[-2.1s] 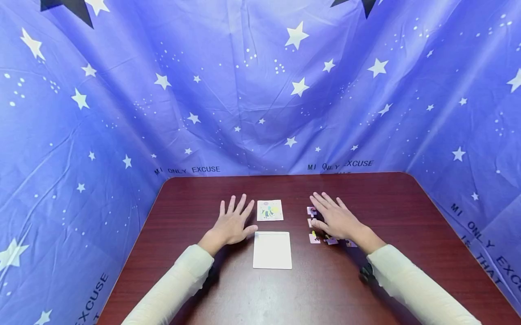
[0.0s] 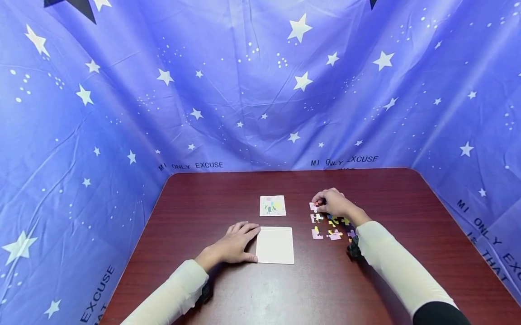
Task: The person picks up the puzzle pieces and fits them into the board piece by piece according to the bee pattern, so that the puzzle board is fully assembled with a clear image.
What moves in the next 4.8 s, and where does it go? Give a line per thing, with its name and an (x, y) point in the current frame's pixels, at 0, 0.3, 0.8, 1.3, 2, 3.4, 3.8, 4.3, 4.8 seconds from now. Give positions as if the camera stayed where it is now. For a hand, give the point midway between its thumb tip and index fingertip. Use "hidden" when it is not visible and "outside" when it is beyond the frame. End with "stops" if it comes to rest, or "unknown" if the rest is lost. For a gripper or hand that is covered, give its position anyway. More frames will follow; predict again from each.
pink corner puzzle piece with red spot: (314, 207) (314, 206) (314, 204) (308, 204) (288, 222) (265, 233) stops
right hand: (319, 208) (319, 208) (320, 204) (313, 204) (291, 220) (268, 233) (269, 232) (269, 229) (280, 222)

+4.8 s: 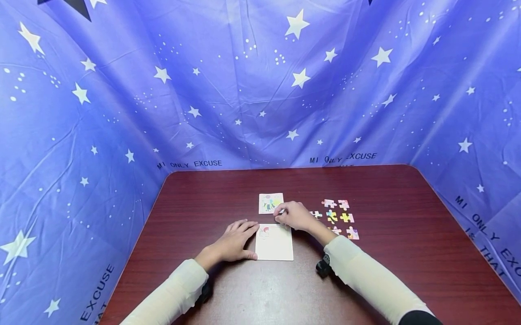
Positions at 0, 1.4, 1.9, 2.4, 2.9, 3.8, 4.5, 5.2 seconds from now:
pale pink edge puzzle piece: (330, 203) (327, 203) (328, 203) (328, 202) (327, 202) (315, 205) (299, 216) (282, 227)
right hand: (279, 219) (332, 201) (334, 204) (335, 204) (335, 204) (321, 204) (305, 214) (287, 225)

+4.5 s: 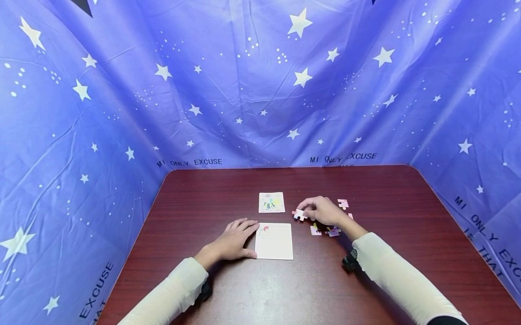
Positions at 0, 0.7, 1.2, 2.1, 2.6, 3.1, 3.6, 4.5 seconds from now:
pale pink edge puzzle piece: (300, 215) (282, 226) (275, 229) stops
right hand: (305, 213) (288, 224) (279, 228) (277, 227) (274, 230) (274, 231) (277, 225) (309, 205)

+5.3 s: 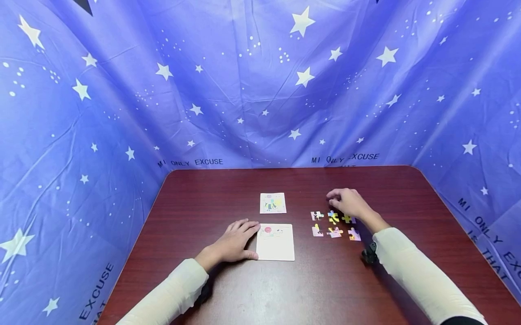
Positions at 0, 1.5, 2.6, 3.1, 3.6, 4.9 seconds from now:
pink corner puzzle piece with magenta marks: hidden (345, 203) (343, 201) (334, 200) (317, 207) (289, 230)
right hand: (333, 200) (347, 202) (348, 198) (339, 197) (323, 205) (293, 227)

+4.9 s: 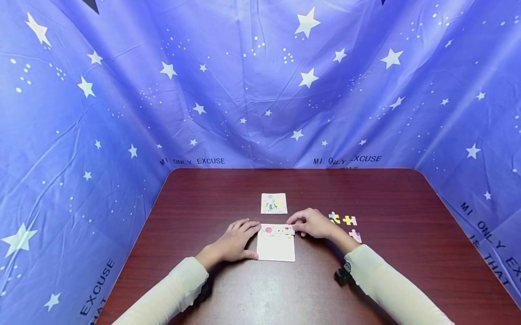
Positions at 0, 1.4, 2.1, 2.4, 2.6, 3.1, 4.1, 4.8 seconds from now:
right hand: (294, 227) (288, 234) (287, 234) (287, 232) (289, 227) (302, 216) (320, 218) (320, 217)

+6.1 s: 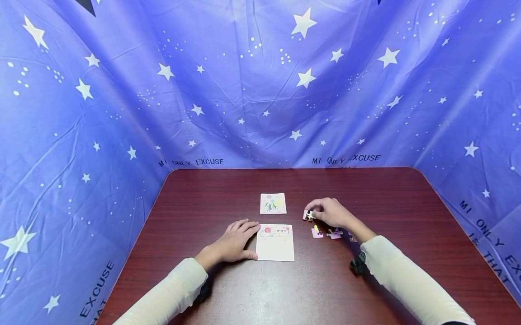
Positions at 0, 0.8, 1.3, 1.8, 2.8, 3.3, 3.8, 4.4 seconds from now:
edge puzzle piece with dark green marks: (309, 215) (294, 224) (279, 232) (268, 240) stops
right hand: (314, 214) (298, 221) (282, 229) (271, 237) (269, 243) (269, 244) (270, 237) (297, 223)

